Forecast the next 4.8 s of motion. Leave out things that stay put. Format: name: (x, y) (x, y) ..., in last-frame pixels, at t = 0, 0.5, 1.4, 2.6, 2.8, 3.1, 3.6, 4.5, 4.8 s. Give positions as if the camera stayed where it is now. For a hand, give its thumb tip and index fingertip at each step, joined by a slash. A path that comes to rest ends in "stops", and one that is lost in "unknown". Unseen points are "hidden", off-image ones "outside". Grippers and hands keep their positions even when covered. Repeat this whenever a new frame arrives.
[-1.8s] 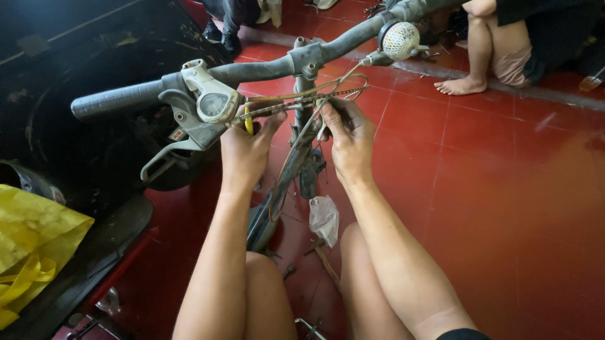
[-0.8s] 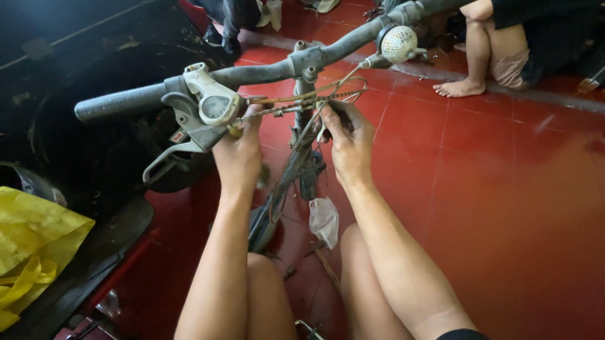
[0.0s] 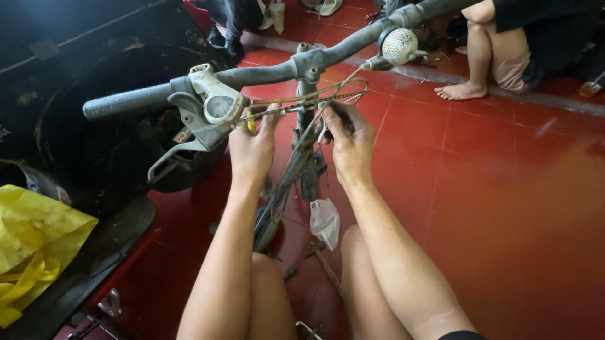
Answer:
yellow-handled tool: (251, 123) (256, 127) (253, 129) (259, 125) (262, 125) (264, 123) (259, 124) (270, 124) (270, 120)
left hand: (278, 110)/(280, 113) (293, 128)/(281, 109) (277, 115)/(283, 114) (288, 115)/(290, 117) (294, 115)/(289, 108) (295, 114)/(293, 114) (290, 122)/(282, 107) (295, 116)/(297, 116) (287, 109)/(293, 119)

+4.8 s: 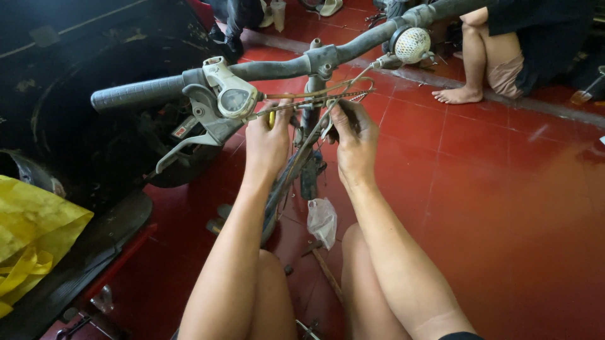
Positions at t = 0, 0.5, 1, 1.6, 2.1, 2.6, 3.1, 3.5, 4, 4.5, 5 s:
yellow-handled tool: (272, 118) (277, 118) (274, 118) (273, 120) (276, 118) (273, 122) (286, 116) (289, 119) (282, 122) (286, 124) (288, 121)
silver metal wrench: (326, 129) (325, 130) (326, 131) (326, 130) (325, 129) (326, 128) (336, 127) (339, 129) (340, 134) stops
left hand: (289, 107)/(295, 117) (293, 109)/(296, 123) (291, 107)/(297, 115) (292, 110)/(301, 116) (292, 108)/(297, 118) (299, 117)/(296, 110) (307, 104)/(301, 102) (313, 114)/(304, 99) (306, 116)/(300, 107) (312, 121)/(310, 106) (309, 115)/(308, 108)
right hand: (334, 105)/(330, 108) (334, 105)/(331, 108) (334, 106)/(331, 108) (335, 104)/(331, 107) (335, 104)/(332, 106) (336, 104)/(334, 105) (345, 104)/(344, 104) (351, 99)/(348, 103) (344, 101)/(341, 104) stops

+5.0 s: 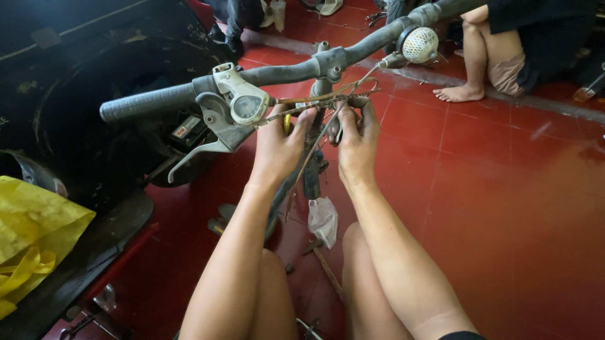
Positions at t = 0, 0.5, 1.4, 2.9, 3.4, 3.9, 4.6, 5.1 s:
yellow-handled tool: (287, 123) (283, 118) (284, 120) (279, 114) (275, 113) (278, 114) (284, 115) (292, 121)
old gray bicycle: (321, 96) (321, 96) (321, 96) (321, 96) (321, 96) (320, 94) (323, 96) (342, 101)
left hand: (308, 116)/(307, 109) (307, 113)/(308, 109) (308, 113)/(309, 107) (305, 103)/(300, 108) (300, 105)/(296, 103) (300, 105)/(298, 106) (305, 100)/(307, 116) (307, 107)/(312, 116)

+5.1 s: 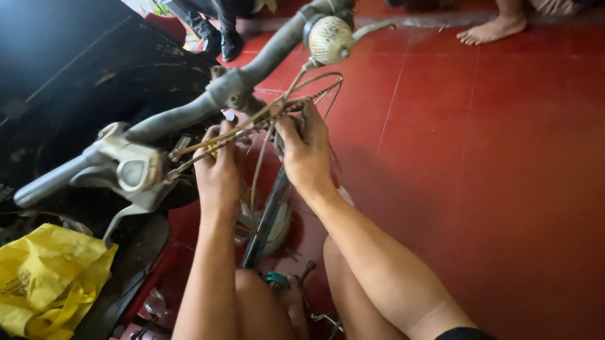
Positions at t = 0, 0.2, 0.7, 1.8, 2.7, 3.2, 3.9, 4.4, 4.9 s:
yellow-handled tool: (213, 151) (222, 145) (218, 139) (235, 151) (202, 165) (212, 161) (207, 152) (209, 157) (216, 157)
silver metal wrench: hidden hidden hidden (283, 158) (280, 159) (270, 164) (274, 160) (275, 159) (279, 156)
old gray bicycle: (262, 118) (265, 113) (262, 114) (239, 137) (226, 145) (220, 145) (215, 144) stops
left hand: (228, 131)/(240, 138) (243, 126)/(252, 137) (231, 129)/(248, 147) (242, 153)/(254, 146) (222, 150)/(222, 148) (226, 152)/(231, 148) (219, 136)/(230, 144) (230, 148)/(230, 140) (230, 154)/(237, 144)
right hand: (281, 116)/(281, 113) (283, 111)/(282, 109) (282, 109)/(280, 114) (274, 120)/(273, 130) (273, 123)/(270, 143) (261, 125)/(260, 151) (268, 127)/(269, 150) (269, 126)/(269, 148) (272, 123)/(273, 144)

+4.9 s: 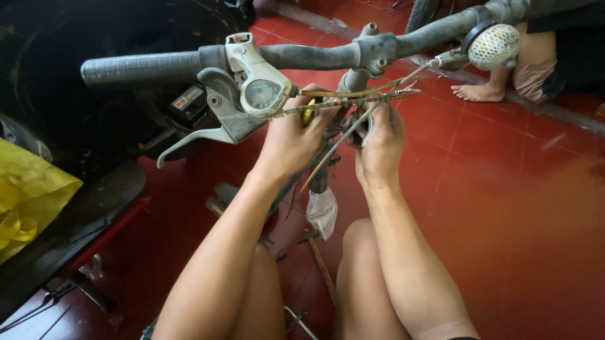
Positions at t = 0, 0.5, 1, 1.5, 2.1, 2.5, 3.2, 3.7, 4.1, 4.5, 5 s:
left hand: (328, 111)/(338, 103) (331, 107)/(333, 105) (331, 106)/(332, 98) (327, 114)/(333, 97) (335, 112)/(335, 97) (335, 104)/(334, 92) (338, 111)/(338, 97) (338, 107)/(339, 99) (334, 108)/(335, 103) (336, 107)/(337, 99) (339, 105)/(335, 90)

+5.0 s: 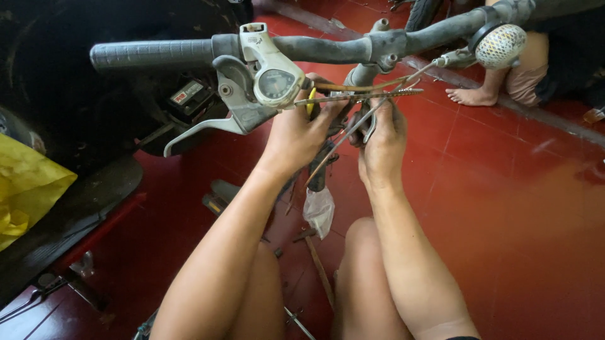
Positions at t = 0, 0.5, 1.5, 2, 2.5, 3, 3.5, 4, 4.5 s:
left hand: (342, 106)/(339, 90) (343, 100)/(336, 92) (345, 108)/(341, 92) (340, 107)/(341, 99) (343, 105)/(343, 96) (339, 102)/(342, 97) (338, 94)/(336, 96) (339, 101)/(335, 96) (343, 97)/(343, 90)

